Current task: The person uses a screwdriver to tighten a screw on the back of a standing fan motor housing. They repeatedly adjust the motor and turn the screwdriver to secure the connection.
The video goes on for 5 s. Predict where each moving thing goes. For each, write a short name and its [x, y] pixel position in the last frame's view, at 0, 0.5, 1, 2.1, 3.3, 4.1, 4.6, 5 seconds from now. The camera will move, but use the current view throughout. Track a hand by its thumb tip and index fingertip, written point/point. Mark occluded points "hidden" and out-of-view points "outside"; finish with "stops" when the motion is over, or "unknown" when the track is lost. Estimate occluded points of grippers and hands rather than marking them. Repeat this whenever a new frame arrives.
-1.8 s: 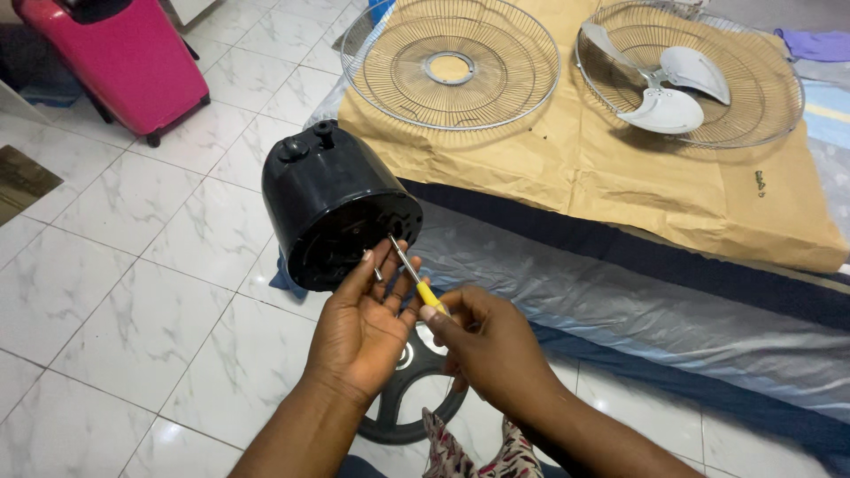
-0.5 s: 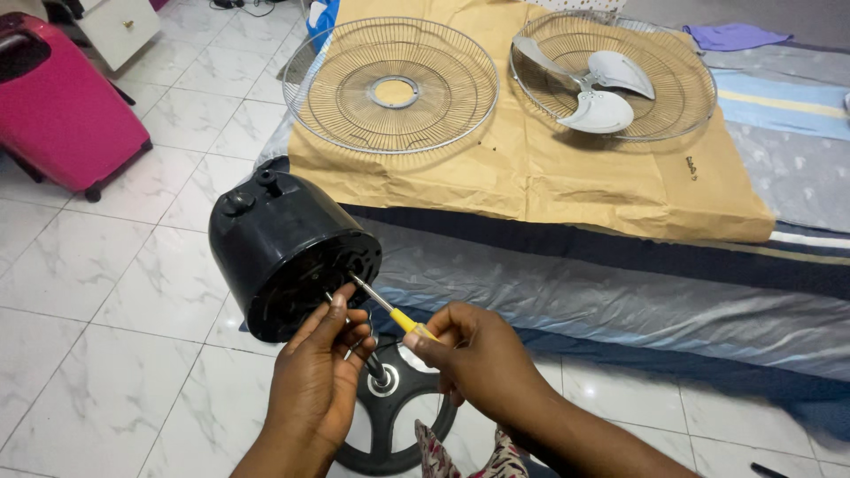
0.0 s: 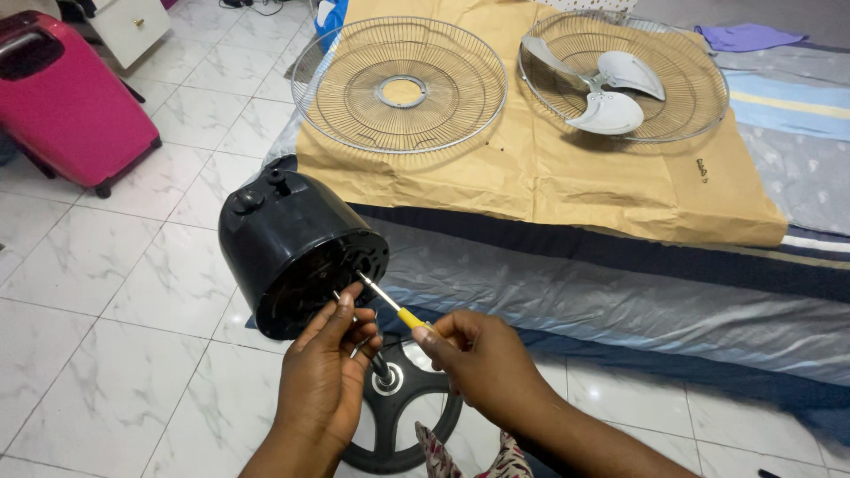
right hand: [414, 336]/[430, 351] [423, 324]/[424, 360] [415, 331]/[424, 363] [414, 331]/[427, 361] [412, 331]/[411, 364] [416, 322]/[409, 352] [419, 314]/[404, 349] [423, 312]/[408, 350]

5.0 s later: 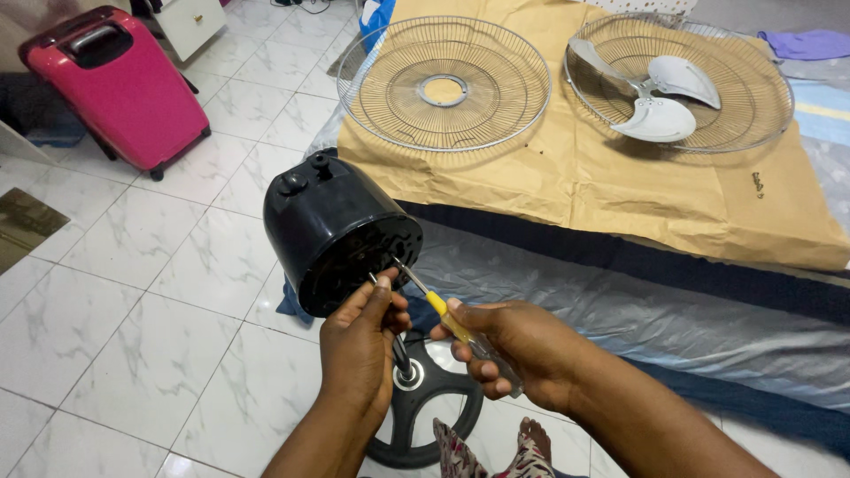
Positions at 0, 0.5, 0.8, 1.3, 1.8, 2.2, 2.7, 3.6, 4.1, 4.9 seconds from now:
yellow and clear handled screwdriver: [452, 323] [459, 328] [511, 331] [662, 240] [708, 190] [702, 202] [617, 281] [450, 459] [509, 465] [465, 427]
left hand: [383, 281]/[400, 273] [383, 284]/[403, 287] [365, 314]/[414, 345] [555, 231]/[552, 233] [534, 138]/[536, 141] [533, 145]/[530, 146] [534, 324]/[535, 323] [368, 378]/[372, 382] [409, 389]/[411, 399] [375, 357]/[381, 364]
right hand: [457, 305]/[440, 341] [460, 316]/[451, 346] [510, 314]/[501, 351] [658, 229]/[643, 245] [704, 187]/[692, 201] [696, 201]/[687, 213] [613, 290]/[632, 313] [453, 475]/outside outside [466, 451]/[480, 426]

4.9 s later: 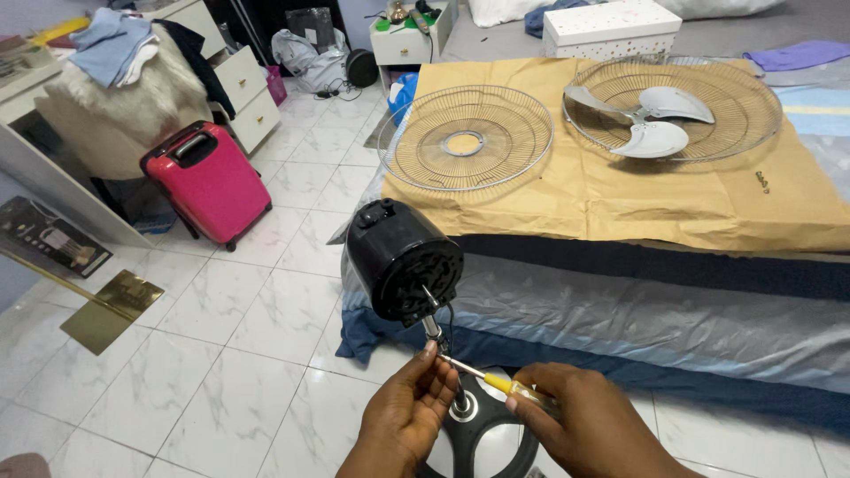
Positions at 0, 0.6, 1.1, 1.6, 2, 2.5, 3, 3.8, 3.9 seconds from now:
yellow and clear handled screwdriver: [503, 385] [448, 378] [435, 348] [435, 342] [436, 339] [440, 337] stops
left hand: [429, 348]/[433, 356] [397, 334]/[405, 327] [400, 301]/[408, 301] [402, 295]/[411, 296] [393, 310]/[398, 313] [388, 286]/[360, 223] [398, 301]/[358, 227] stops
right hand: [505, 398]/[517, 387] [443, 390]/[458, 384] [436, 362]/[443, 364] [435, 353]/[442, 354] [428, 353]/[442, 348] [438, 354]/[453, 345] [443, 345]/[456, 333] [437, 338]/[447, 358] [433, 344]/[447, 357]

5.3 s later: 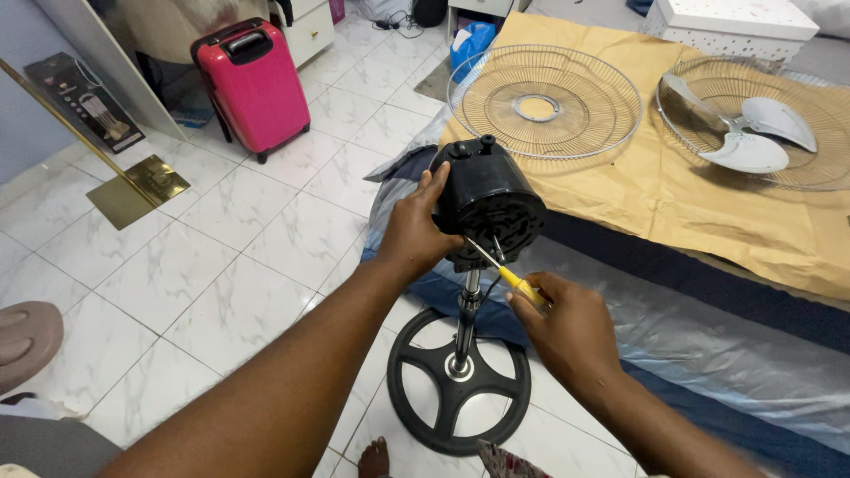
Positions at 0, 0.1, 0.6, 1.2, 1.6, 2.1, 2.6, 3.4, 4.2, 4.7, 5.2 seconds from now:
yellow and clear handled screwdriver: [518, 284] [520, 287] [519, 288] [518, 287] [518, 287] [510, 288] [514, 288] [508, 287] [505, 289] [503, 304] [497, 292]
left hand: [462, 244]/[445, 159] [461, 246]/[443, 159] [466, 248]/[443, 162] [463, 248]/[443, 161] [465, 247]/[445, 160] [463, 245]/[442, 161] [460, 246]/[442, 162] [459, 248]/[442, 161] [460, 249]/[442, 163] [458, 245]/[440, 161] [444, 256]/[419, 253]
right hand: [510, 295]/[524, 286] [510, 296]/[525, 287] [510, 300]/[526, 292] [510, 300]/[525, 294] [510, 297]/[524, 290] [503, 299]/[527, 304] [506, 299]/[527, 304] [516, 288]/[517, 322] [505, 287]/[506, 323] [507, 285]/[491, 316] [497, 311]/[512, 298]

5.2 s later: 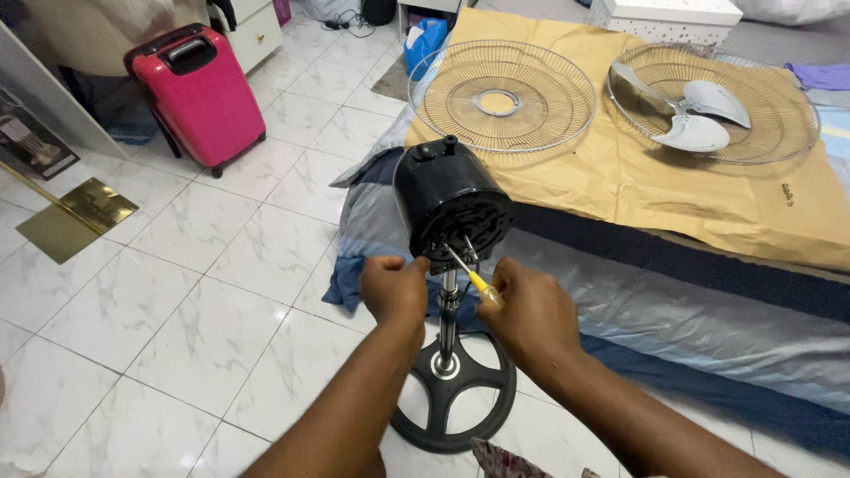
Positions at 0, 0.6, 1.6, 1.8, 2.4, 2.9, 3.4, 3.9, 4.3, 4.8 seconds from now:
yellow and clear handled screwdriver: [483, 288] [491, 292] [500, 225] [498, 223] [501, 230] [510, 235] [493, 297] stops
left hand: [427, 258]/[401, 257] [440, 244]/[446, 247] stops
right hand: [486, 307]/[499, 293] [491, 316]/[510, 302] [477, 255]/[516, 189] [472, 255]/[517, 192] [479, 257]/[514, 195] [493, 251]/[524, 206] [480, 314]/[490, 314] [477, 306]/[481, 310] [477, 305]/[481, 305] [474, 304]/[481, 312]

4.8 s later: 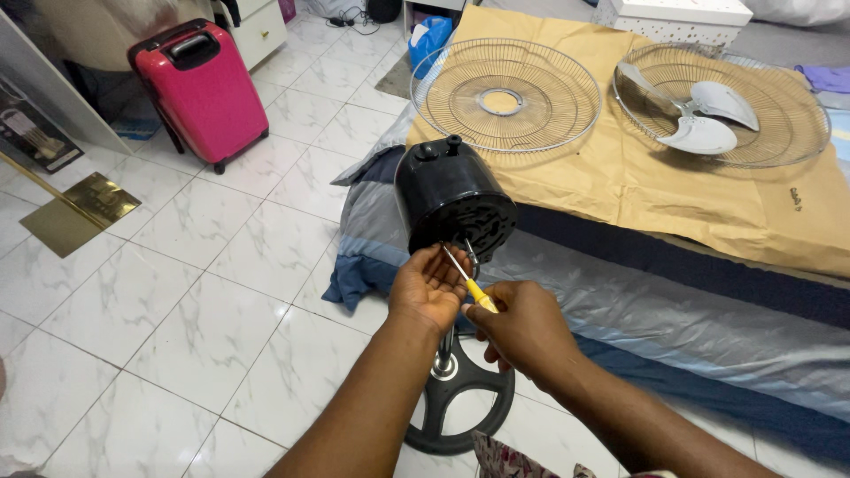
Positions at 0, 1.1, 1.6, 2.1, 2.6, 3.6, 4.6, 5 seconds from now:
left hand: [436, 245]/[444, 249] [430, 247]/[439, 246] [425, 254]/[431, 251] [380, 190]/[367, 189] [429, 217]/[423, 160] [439, 254]/[414, 158] stops
right hand: [466, 309]/[474, 316] [467, 297]/[484, 308] [471, 298]/[481, 316] [482, 285]/[466, 321] [472, 305]/[497, 305] [465, 304]/[466, 333] [460, 297]/[477, 318] [456, 312]/[482, 322]

